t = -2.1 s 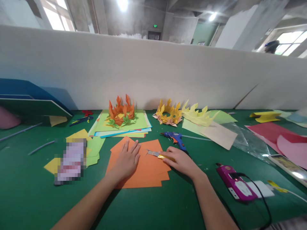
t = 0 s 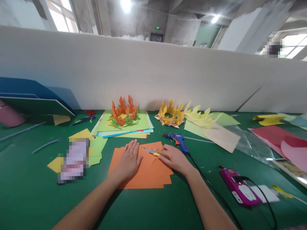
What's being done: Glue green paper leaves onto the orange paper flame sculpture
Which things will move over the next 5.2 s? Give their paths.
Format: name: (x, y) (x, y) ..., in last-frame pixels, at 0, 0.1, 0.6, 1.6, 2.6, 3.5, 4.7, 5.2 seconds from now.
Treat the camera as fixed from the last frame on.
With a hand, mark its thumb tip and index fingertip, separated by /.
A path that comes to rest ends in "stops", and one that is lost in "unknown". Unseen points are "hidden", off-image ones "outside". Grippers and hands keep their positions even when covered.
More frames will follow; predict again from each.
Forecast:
yellow utility knife: (158, 154) (157, 153) (151, 151) (164, 143) (171, 147) stops
small folded orange paper: (140, 158) (140, 158) (138, 158) (138, 157) (127, 151) (118, 153) stops
orange paper half-sheet: (153, 168) (153, 168) (153, 168) (153, 168) (145, 167) (155, 140) (145, 144) (150, 151)
left hand: (141, 156)/(140, 144) (141, 155)/(139, 144) (141, 155)/(138, 143) (139, 154)/(141, 145) (120, 140)/(121, 137) (119, 139)/(123, 138) (144, 149)/(143, 148) (144, 149)/(142, 148)
right hand: (158, 156)/(154, 151) (158, 155)/(153, 150) (152, 151)/(148, 147) (165, 145)/(164, 138) (155, 154)/(152, 150) (173, 140)/(170, 139) (144, 168)/(142, 151) (159, 149)/(158, 137)

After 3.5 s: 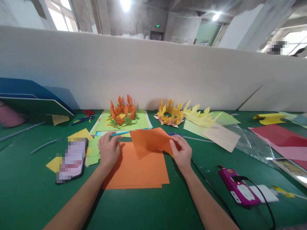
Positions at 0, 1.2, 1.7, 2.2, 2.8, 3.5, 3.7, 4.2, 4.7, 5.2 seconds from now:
orange paper half-sheet: (152, 141) (142, 146) (146, 153) (150, 157) (152, 157) (151, 157) (151, 157) (148, 155) (145, 156) (145, 157)
left hand: (117, 139)/(122, 138) (142, 149)/(141, 148) (142, 149)/(140, 148) (144, 154)/(140, 152) (144, 153)/(141, 151) (144, 153)/(140, 151) (143, 152)/(137, 153) (138, 150)/(140, 152) (137, 152)/(139, 154) (137, 153)/(139, 153)
right hand: (172, 140)/(168, 139) (142, 168)/(140, 151) (157, 149)/(156, 137) (150, 157)/(153, 142) (151, 153)/(155, 140) (150, 152)/(155, 140) (150, 152)/(155, 140) (151, 150)/(156, 138) (149, 156)/(143, 156) (153, 154)/(150, 155)

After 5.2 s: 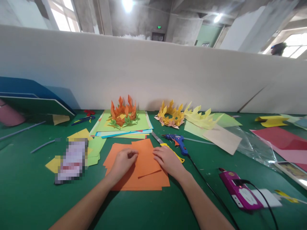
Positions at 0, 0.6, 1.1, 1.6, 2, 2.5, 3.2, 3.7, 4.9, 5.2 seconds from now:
yellow utility knife: (167, 148) (167, 148) (167, 148) (167, 148) (166, 149) (166, 154) (168, 154) (167, 159) (162, 161) (162, 161)
orange paper half-sheet: (145, 158) (145, 158) (145, 158) (144, 157) (138, 150) (131, 144) (129, 144) hidden (136, 153) (134, 155)
left hand: (137, 154)/(139, 154) (137, 154)/(138, 154) (136, 155)/(138, 154) (135, 152)/(137, 153) (129, 147)/(129, 146) (121, 144)/(124, 142) (122, 143)/(123, 140) unknown
right hand: (154, 156)/(150, 156) (159, 167)/(156, 164) (159, 168)/(155, 156) (158, 163)/(155, 152) (170, 155)/(168, 152) (177, 163)/(168, 154) (178, 162)/(169, 154) (176, 166)/(165, 157) (165, 163)/(158, 160) (165, 164)/(158, 160)

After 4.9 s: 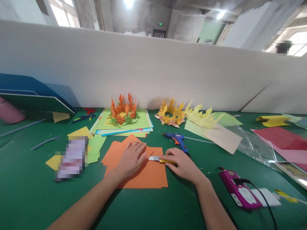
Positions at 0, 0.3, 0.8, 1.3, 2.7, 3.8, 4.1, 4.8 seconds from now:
yellow utility knife: (162, 160) (162, 160) (165, 162) (165, 161) (161, 159) (158, 156) (160, 158) (156, 155)
left hand: (145, 153)/(147, 146) (145, 154)/(147, 148) (145, 157)/(146, 147) (146, 157)/(146, 147) (145, 157)/(139, 145) (145, 160)/(138, 145) (146, 157)/(139, 145) (143, 156)/(137, 142)
right hand: (165, 162)/(158, 158) (164, 163)/(158, 159) (165, 165)/(159, 159) (166, 164)/(160, 158) (160, 161)/(154, 155) (159, 158)/(151, 153) (162, 160)/(154, 155) (156, 156)/(152, 151)

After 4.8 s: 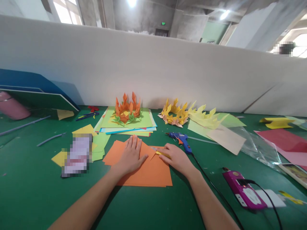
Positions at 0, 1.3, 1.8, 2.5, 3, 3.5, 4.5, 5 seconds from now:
yellow utility knife: (161, 153) (150, 145) (150, 144) (152, 139) (159, 141) (163, 144) stops
large orange paper sheet: (144, 173) (144, 173) (144, 173) (144, 173) (144, 173) (144, 173) (156, 158) (169, 147)
large orange paper sheet: hidden hidden hidden hidden hidden hidden (166, 157) (176, 148)
left hand: (147, 154)/(141, 140) (148, 155)/(139, 139) (148, 155)/(140, 138) (147, 154)/(147, 143) (145, 153)/(146, 142) (142, 152)/(139, 141) (133, 153)/(137, 144) (126, 146)/(131, 146)
right hand: (160, 155)/(156, 149) (152, 146)/(148, 142) (150, 145)/(146, 140) (154, 143)/(152, 137) (161, 146)/(157, 142) (158, 158)/(157, 148) (176, 143)/(180, 136) (193, 137)/(205, 135)

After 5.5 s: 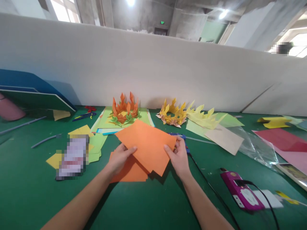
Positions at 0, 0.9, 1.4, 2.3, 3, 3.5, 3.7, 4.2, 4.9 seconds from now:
large orange paper sheet: (149, 147) (150, 150) (143, 157) (143, 157) (141, 157) (140, 156) (145, 158) (146, 159) (141, 162)
large orange paper sheet: (140, 142) (136, 145) (162, 138) (146, 119) (141, 117) stops
left hand: (138, 144)/(138, 142) (135, 145)/(132, 151) (133, 144)/(133, 144) (133, 146)/(135, 144) (132, 145)/(133, 143) (133, 144)/(133, 143) (134, 146)/(134, 143) (137, 155)/(135, 144) (137, 153)/(134, 146)
right hand: (166, 144)/(173, 138) (164, 145)/(159, 152) (168, 130)/(164, 130) (148, 115)/(150, 112) (145, 119)/(145, 112) (159, 153)/(152, 137) (153, 159)/(148, 152) (153, 155)/(148, 154) (147, 163)/(145, 158)

